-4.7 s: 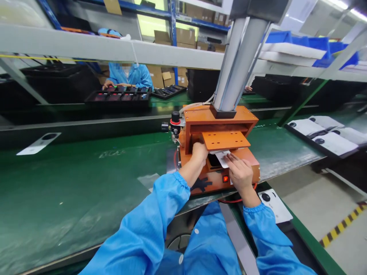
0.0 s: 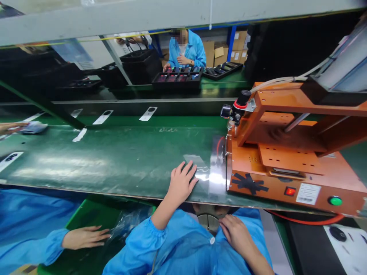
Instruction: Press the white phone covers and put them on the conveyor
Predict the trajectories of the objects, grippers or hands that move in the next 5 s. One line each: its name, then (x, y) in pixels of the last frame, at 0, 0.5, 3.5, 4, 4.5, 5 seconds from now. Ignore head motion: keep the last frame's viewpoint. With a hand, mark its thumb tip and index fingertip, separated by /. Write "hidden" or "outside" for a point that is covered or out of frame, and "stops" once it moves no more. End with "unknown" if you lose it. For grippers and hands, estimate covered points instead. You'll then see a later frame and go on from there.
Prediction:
white phone cover: (148, 114) (148, 114) (178, 174) (185, 186) (181, 186) (180, 185)
clear plastic film sheet: (196, 163) (196, 167) (205, 164) stops
left hand: (196, 180)/(197, 168) (192, 160)/(193, 154) (171, 184)/(173, 177) (190, 210)/(183, 191) (194, 211)/(186, 190) (195, 211)/(187, 191)
right hand: (222, 225)/(215, 225) (195, 173)/(193, 175) (211, 201)/(207, 201) (194, 169)/(194, 171) (184, 172)/(184, 175) (187, 172)/(186, 175)

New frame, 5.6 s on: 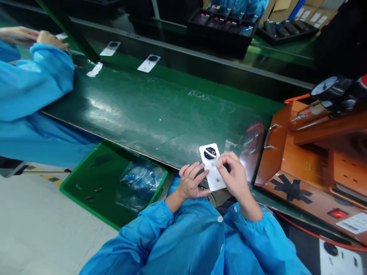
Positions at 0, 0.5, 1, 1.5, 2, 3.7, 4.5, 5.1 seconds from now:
white phone cover: hidden hidden hidden hidden hidden (318, 164) (263, 227) (268, 218)
white phone cover: (213, 167) (214, 166) (213, 166) (213, 166) (212, 166) outside (343, 181) (347, 186)
left hand: (212, 191)/(208, 171) (211, 192)/(208, 170) (211, 191)/(209, 170) (211, 191)/(208, 171) (212, 191)/(208, 170) outside (272, 228)/(266, 232) (267, 216)/(264, 218)
right hand: (219, 163)/(218, 167) (225, 170)/(225, 176) (213, 152)/(211, 155) (215, 151)/(214, 154) (216, 152)/(214, 153) (362, 232)/(359, 213) (352, 197)/(338, 179) outside

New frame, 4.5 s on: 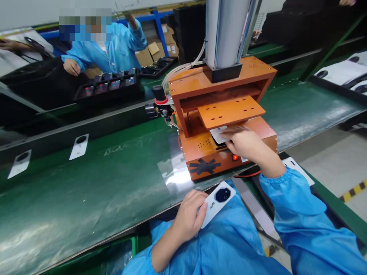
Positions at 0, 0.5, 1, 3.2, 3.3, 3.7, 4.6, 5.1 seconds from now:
white phone cover: (216, 203) (218, 191) (212, 189) (287, 173) stops
clear plastic film sheet: (170, 171) (170, 171) (170, 171) (170, 171) (170, 171) (170, 171) (154, 186) outside
left hand: (206, 203)/(210, 208) (208, 195)/(209, 198) (207, 192)/(210, 194) (176, 203)/(177, 190) (172, 202)/(173, 190) (145, 142)/(149, 143) (157, 184)/(158, 183) (71, 271)/(82, 265)
right hand: (229, 140)/(220, 135) (246, 154)/(243, 144) (243, 150)/(232, 141) unknown

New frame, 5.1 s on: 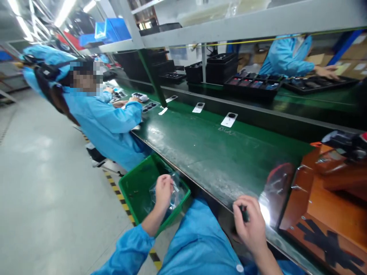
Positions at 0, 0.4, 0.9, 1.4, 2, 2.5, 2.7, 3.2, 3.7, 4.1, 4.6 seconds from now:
white phone cover: (229, 119) (229, 119) (229, 119) (248, 118) (240, 196) stops
right hand: (237, 205)/(236, 205) (241, 208)/(240, 208) (250, 219)/(245, 216) (251, 219)/(245, 213) (252, 187)/(250, 191) (240, 182)/(240, 187) (239, 181)/(239, 186) (238, 179)/(238, 184) (239, 180)/(237, 183) (239, 181)/(238, 182) (238, 234)/(231, 212)

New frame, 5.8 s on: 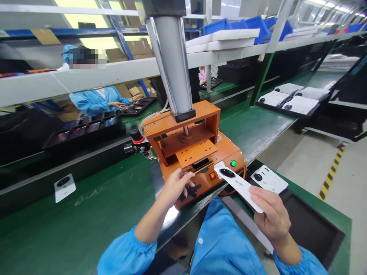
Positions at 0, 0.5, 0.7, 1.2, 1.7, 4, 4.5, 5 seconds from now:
white phone cover: hidden hidden (196, 163) (199, 229) (207, 217) hidden (254, 180) (254, 180)
white phone cover: (240, 186) (214, 165) (209, 159) (194, 158) (194, 158) hidden hidden hidden
white phone cover: (65, 188) (65, 188) (65, 188) (65, 188) (65, 188) hidden (105, 194) (102, 227)
right hand: (254, 202)/(250, 198) (226, 181)/(219, 174) (217, 169)/(208, 162) (201, 160)/(193, 157) (202, 167)/(195, 160) unknown

